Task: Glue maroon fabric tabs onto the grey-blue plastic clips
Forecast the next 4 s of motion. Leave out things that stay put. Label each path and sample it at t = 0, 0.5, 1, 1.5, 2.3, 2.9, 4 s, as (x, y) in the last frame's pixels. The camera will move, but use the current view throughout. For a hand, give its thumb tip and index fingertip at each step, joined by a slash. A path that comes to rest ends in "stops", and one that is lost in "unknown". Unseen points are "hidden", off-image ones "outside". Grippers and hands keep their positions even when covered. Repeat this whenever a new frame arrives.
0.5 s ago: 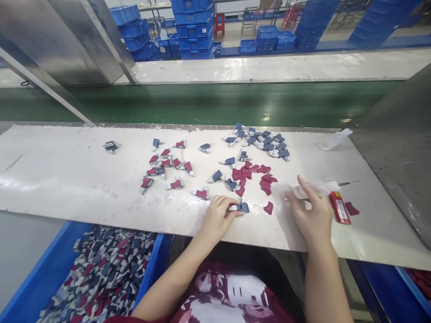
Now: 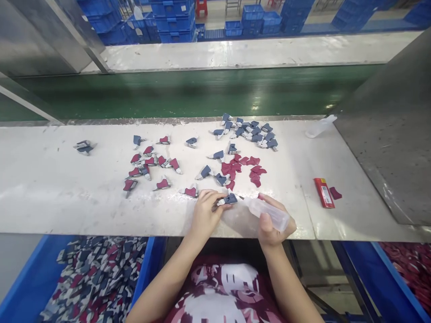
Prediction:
clear glue bottle with needle tip: (268, 214) (260, 207) (262, 206) (266, 210) (287, 213) (290, 217) (260, 206)
grey-blue plastic clip: (229, 199) (229, 199) (229, 199) (231, 202) (216, 217) (229, 212) (229, 203)
left hand: (227, 203)/(228, 198) (229, 203)/(227, 197) (228, 203)/(227, 198) (224, 203)/(230, 202) (221, 223)/(208, 212) (231, 218)/(223, 210) (226, 207)/(228, 201)
right hand: (261, 211)/(261, 198) (251, 202)/(250, 196) (253, 202)/(252, 196) (259, 206)/(258, 199) (296, 214)/(278, 202) (307, 217)/(280, 203) (248, 202)/(249, 199)

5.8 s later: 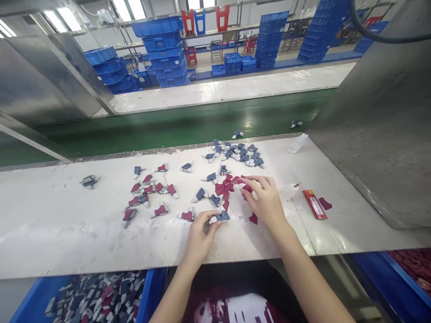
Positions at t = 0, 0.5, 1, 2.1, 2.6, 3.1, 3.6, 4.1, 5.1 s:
grey-blue plastic clip: (222, 216) (217, 214) (217, 212) (215, 212) (221, 215) (225, 217) (223, 207) (232, 213) (241, 219)
maroon fabric tab: hidden (227, 180) (225, 198) (220, 209) (226, 219) (230, 218) (233, 218) (236, 217) hidden
grey-blue plastic clip: (237, 135) (237, 135) (237, 135) (237, 135) (237, 135) (237, 135) (237, 135) (176, 136) hidden
grey-blue plastic clip: (296, 124) (296, 124) (296, 124) (296, 124) (296, 124) (296, 124) (296, 124) (296, 124) (220, 125)
left hand: (219, 221)/(220, 216) (215, 218)/(214, 212) (215, 217)/(214, 210) (216, 216)/(214, 211) (222, 221)/(220, 212) (225, 224)/(223, 214) (220, 217)/(221, 206) (186, 141)/(182, 136) (219, 130)/(216, 131)
right hand: (245, 188)/(242, 182) (228, 174)/(226, 175) (226, 204)/(226, 197) (219, 214)/(221, 215) (228, 210)/(221, 209) (231, 217)/(226, 211) (224, 206)/(222, 205) (236, 215)/(231, 210) (244, 222)/(239, 216)

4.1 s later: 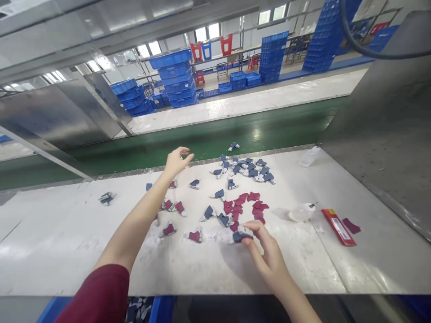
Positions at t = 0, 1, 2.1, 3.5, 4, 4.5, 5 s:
grey-blue plastic clip: (241, 236) (252, 242) (265, 245) (257, 242) (258, 241) (258, 247) (247, 247)
maroon fabric tab: (246, 240) hidden (271, 250) (259, 249) (260, 246) (260, 244) (249, 244)
grey-blue plastic clip: (185, 155) hidden (224, 246) (226, 244) (231, 248) (236, 244) (220, 240)
grey-blue plastic clip: (233, 146) (226, 142) (236, 249) (239, 245) stops
left hand: (194, 158)/(190, 154) (225, 146)/(223, 147) (223, 246)/(228, 234) (222, 247)/(229, 233) (229, 251)/(232, 233) (239, 250)/(237, 230) (246, 253)/(245, 242)
right hand: (245, 238)/(241, 231) (255, 246)/(250, 239) (258, 249)/(259, 233) (257, 244)/(254, 230) (258, 245)/(254, 230) (255, 248)/(257, 232) (260, 239)/(249, 239)

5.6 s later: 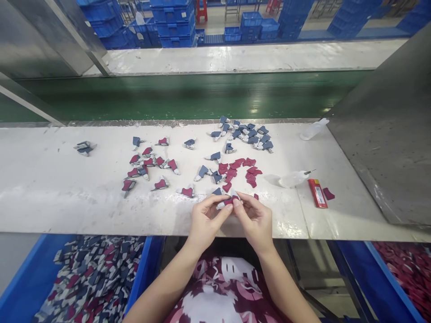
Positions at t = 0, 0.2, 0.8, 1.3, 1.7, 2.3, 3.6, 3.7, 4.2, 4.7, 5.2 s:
clear glue bottle with needle tip: (294, 179) (294, 179) (294, 179) (294, 179) (240, 212) (261, 209) (256, 208) (257, 208) (260, 210) (251, 212) (251, 211)
grey-blue plastic clip: (230, 201) (225, 205) (167, 180) (155, 183) stops
maroon fabric tab: (228, 202) (226, 204) (171, 179) (155, 182) stops
grey-blue plastic clip: (217, 192) (217, 192) (217, 192) (217, 192) (226, 193) (228, 182) stops
grey-blue plastic clip: (202, 172) (202, 172) (202, 172) (197, 174) (217, 209) (220, 200) (223, 202) stops
left hand: (232, 205)/(231, 199) (228, 207)/(227, 198) (170, 184)/(173, 179) (194, 180)/(199, 174) (210, 203)/(217, 203) (220, 205)/(219, 200) (222, 207)/(221, 200) stops
right hand: (234, 202)/(232, 194) (232, 204)/(229, 195) (288, 190)/(290, 183) (266, 192)/(287, 172) (227, 218)/(232, 201) (250, 204)/(251, 199) (248, 203)/(248, 199) (250, 204)/(249, 200) (253, 204)/(250, 203) (244, 207)/(241, 202) (244, 206)/(241, 202)

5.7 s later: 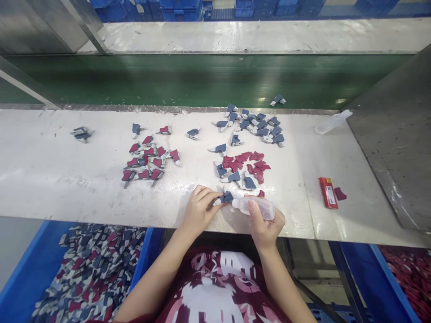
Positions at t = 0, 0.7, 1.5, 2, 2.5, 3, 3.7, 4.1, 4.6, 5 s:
clear glue bottle with needle tip: (256, 207) (313, 172) stops
grey-blue plastic clip: (226, 197) (227, 194) (226, 193) (226, 193) (225, 195) (236, 197) (241, 206) (247, 204) (252, 204) (256, 205)
maroon fabric tab: hidden hidden (259, 173) (264, 180) (240, 196) (235, 200) (240, 208) (245, 207) hidden hidden
grey-blue plastic clip: (277, 100) (277, 100) (247, 95) (243, 108) hidden hidden hidden hidden hidden hidden
left hand: (224, 202)/(225, 195) (221, 193)/(219, 183) (242, 102)/(242, 98) (239, 120)/(242, 113) (226, 199)/(223, 194) (231, 202)/(234, 198) (241, 212)/(241, 208) (246, 214)/(249, 208) (248, 211)/(252, 206) (249, 213)/(254, 208)
right hand: (249, 202)/(245, 200) (302, 171)/(343, 169) (263, 164)/(264, 169) (271, 181)/(267, 184) (245, 191)/(244, 194) (243, 197)/(244, 200) (248, 208)/(249, 209) (252, 211)/(253, 211) (256, 206)/(248, 192) (257, 209)/(248, 193)

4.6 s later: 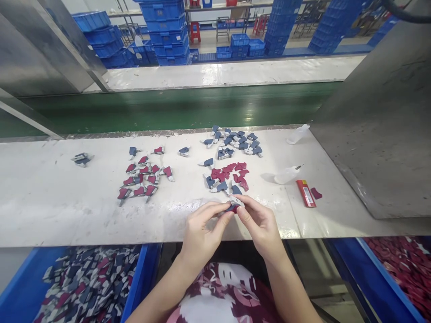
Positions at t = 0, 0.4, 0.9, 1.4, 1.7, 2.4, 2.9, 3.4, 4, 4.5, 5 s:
clear glue bottle with needle tip: (286, 175) (286, 175) (286, 175) (286, 175) (286, 175) (286, 175) (286, 175) (286, 175) (286, 175) (286, 175) (298, 187)
grey-blue plastic clip: (234, 205) (237, 206) (239, 206) (234, 202) (227, 207) (224, 207) (228, 215) (221, 212) (206, 198) (174, 183) (174, 183)
maroon fabric tab: hidden hidden hidden hidden (229, 205) (227, 205) (228, 210) (222, 207) (208, 196) (174, 182) (174, 182)
grey-blue plastic clip: (210, 181) (210, 181) (210, 181) (210, 181) (210, 181) (210, 181) (210, 181) (210, 181) (210, 181) (211, 183) (214, 193)
left hand: (231, 213)/(234, 208) (232, 214)/(235, 209) (233, 216)/(237, 211) (230, 212)/(233, 205) (227, 211)/(229, 201) (224, 209)/(227, 204) (226, 209)/(229, 222) (218, 206)/(223, 214) (203, 199)/(205, 195) (204, 191)/(207, 180) (206, 194)/(211, 192)
right hand: (237, 207)/(231, 196) (238, 210)/(230, 197) (238, 210)/(232, 199) (234, 204)/(230, 198) (235, 199)/(224, 199) (231, 207)/(224, 197) (225, 217)/(225, 210) (219, 213)/(225, 202) (234, 203)/(238, 192) (269, 188)/(276, 180) (269, 191)/(300, 179)

